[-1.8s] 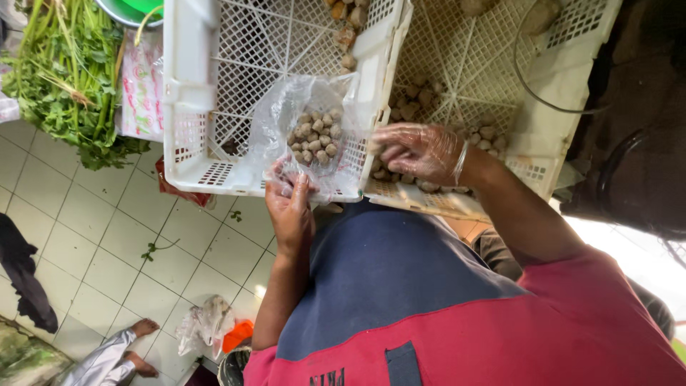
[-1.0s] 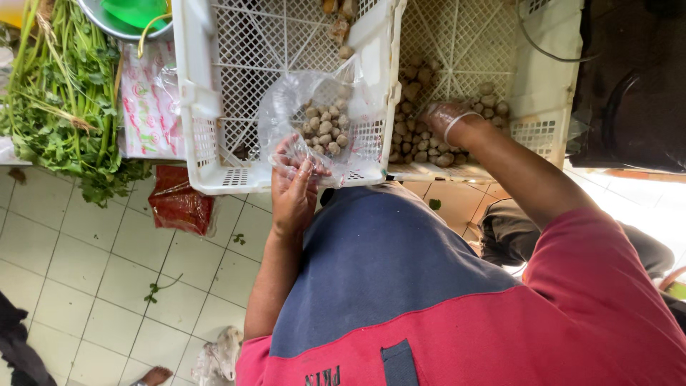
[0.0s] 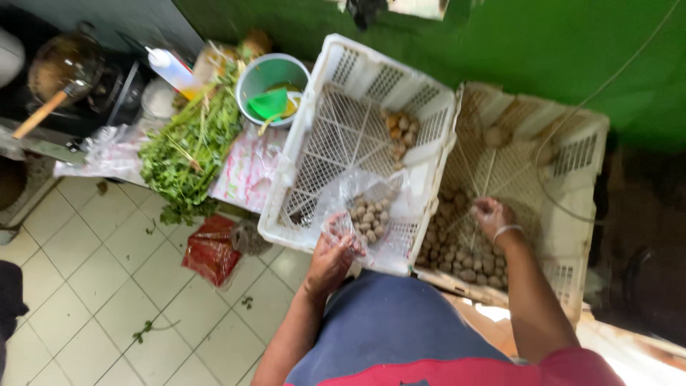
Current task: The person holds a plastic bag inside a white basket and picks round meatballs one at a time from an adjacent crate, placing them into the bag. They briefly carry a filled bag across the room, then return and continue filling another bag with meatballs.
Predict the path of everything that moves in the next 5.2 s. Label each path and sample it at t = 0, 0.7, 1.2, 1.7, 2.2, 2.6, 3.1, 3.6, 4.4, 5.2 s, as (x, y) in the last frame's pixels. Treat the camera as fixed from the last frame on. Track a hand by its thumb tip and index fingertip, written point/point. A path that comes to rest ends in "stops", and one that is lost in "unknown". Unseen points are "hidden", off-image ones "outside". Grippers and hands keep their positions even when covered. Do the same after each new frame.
left hand: (349, 238)/(343, 213) (348, 237)/(342, 213) (347, 252)/(339, 224) (348, 252)/(339, 224) (350, 251)/(339, 223) (350, 251)/(341, 222) (351, 253)/(343, 223) (353, 253)/(343, 224) (349, 250)/(339, 222) (356, 243)/(345, 216)
right hand: (465, 205)/(469, 197) (460, 213)/(461, 204) (469, 232)/(466, 220) (471, 243)/(466, 234) (463, 213)/(457, 203) (473, 244)/(472, 242) (447, 218)/(440, 203) (442, 227)/(432, 204) (436, 225)/(428, 210) (426, 216)/(428, 194)

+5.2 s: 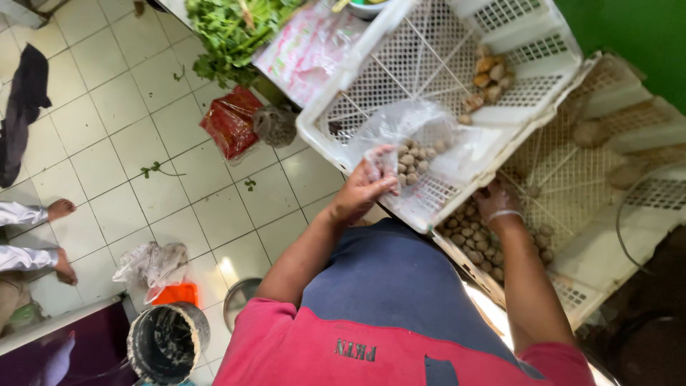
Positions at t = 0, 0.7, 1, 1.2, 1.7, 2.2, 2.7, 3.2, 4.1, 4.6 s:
clear plastic bag of meatballs: (405, 148) (412, 142) (415, 137) (413, 142) (414, 143) (411, 156) stops
left hand: (392, 181)/(393, 148) (413, 188)/(420, 153) (411, 185)/(423, 155) (411, 187)/(424, 156) (402, 181)/(407, 150) (382, 188)/(385, 153) (379, 188)/(379, 151) (381, 187)/(382, 150) stops
right hand: (468, 185)/(483, 163) (506, 234)/(512, 222) (521, 240)/(532, 233) (521, 238)/(535, 231) (518, 243)/(528, 240) (441, 211)/(450, 189) (482, 209)/(482, 209) (498, 185)/(498, 173) (488, 178)/(492, 173) (486, 206)/(484, 201)

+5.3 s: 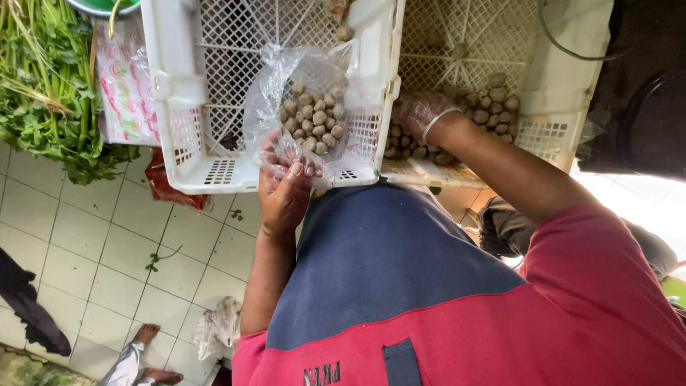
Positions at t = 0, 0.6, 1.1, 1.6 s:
right hand: (414, 118)/(409, 116) (391, 124)/(396, 125) (423, 95)/(418, 88) (354, 148)/(344, 122)

